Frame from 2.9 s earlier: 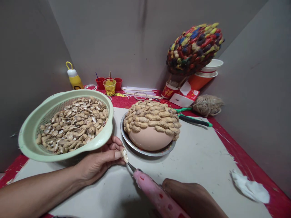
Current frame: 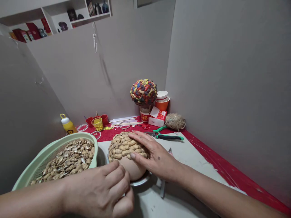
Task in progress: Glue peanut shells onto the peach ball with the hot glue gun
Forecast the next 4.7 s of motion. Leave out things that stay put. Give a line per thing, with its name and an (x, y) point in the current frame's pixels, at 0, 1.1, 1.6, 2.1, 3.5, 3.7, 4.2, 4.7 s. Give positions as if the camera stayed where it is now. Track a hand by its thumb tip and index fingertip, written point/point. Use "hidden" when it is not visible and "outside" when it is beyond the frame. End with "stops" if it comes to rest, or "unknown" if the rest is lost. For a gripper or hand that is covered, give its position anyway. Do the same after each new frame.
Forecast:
peach ball partly covered in peanut shells: (128, 155) (130, 153) (129, 153) (128, 156) (133, 159) stops
left hand: (125, 197)/(131, 192) (128, 168)/(134, 169) (128, 177)/(132, 174) (116, 145)/(121, 131) (129, 146)/(132, 135) (130, 145)/(132, 134) (129, 144)/(130, 132) (129, 145)/(131, 134)
right hand: (133, 153)/(128, 135) (134, 152)/(129, 134) (135, 153)/(129, 134) (140, 163)/(130, 158) (131, 164)/(131, 168) (132, 163)/(129, 165) (142, 172)/(136, 169) (136, 167)/(130, 164)

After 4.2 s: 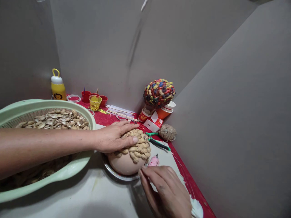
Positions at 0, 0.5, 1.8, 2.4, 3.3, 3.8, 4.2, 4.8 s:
peach ball partly covered in peanut shells: (129, 152) (128, 152) (128, 150) (126, 149) (126, 149) (125, 148) (125, 148) (122, 146)
left hand: (139, 141)/(137, 126) (137, 141)/(138, 129) (131, 160)/(137, 125) (133, 156)/(136, 126) (131, 154)/(137, 127) (132, 154)/(136, 127) (130, 157)/(137, 125) (131, 193)/(100, 215)
right hand: (144, 173)/(141, 170) (141, 167)/(135, 162) (136, 160)/(151, 135) (136, 156)/(147, 133) (136, 156)/(147, 133) unknown

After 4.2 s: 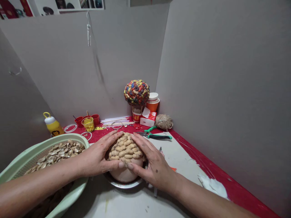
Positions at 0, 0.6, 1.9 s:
left hand: (123, 165)/(122, 133) (80, 190)/outside outside
right hand: (129, 163)/(131, 136) (143, 160)/(141, 136) outside/(218, 197)

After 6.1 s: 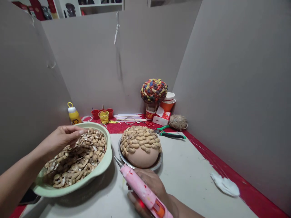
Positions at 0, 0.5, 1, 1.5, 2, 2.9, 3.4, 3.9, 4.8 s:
pink hot glue gun: (142, 190) (144, 192) (145, 189) (147, 183) (148, 196) (174, 189) (177, 184) (161, 205) (157, 213)
peanut shell half: (85, 133) (84, 138) (95, 153) (129, 191) (126, 197) (128, 207) (138, 182) (130, 190) (129, 186)
left hand: (86, 134)/(88, 133) (84, 137)/(91, 132) (98, 153)/(96, 147) (133, 189)/(131, 186) (128, 189)/(126, 189) (129, 206)/(127, 198) (138, 181)/(134, 178) (129, 188)/(124, 184) (129, 187)/(121, 184)
right hand: (129, 193)/(132, 195) (131, 192)/(132, 194) (133, 193)/(134, 194) (134, 185)/(134, 186) (135, 194)/(137, 197) (156, 199)/(152, 193) (167, 198)/(163, 198) (161, 208)/(165, 217) (156, 210)/outside

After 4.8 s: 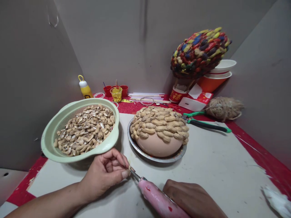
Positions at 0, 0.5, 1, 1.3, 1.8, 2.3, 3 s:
left hand: (130, 173)/(123, 166) (130, 175)/(119, 172) (129, 176)/(120, 174) (130, 176)/(121, 175) (129, 177)/(120, 174) (129, 177)/(119, 173) (127, 175)/(117, 173)

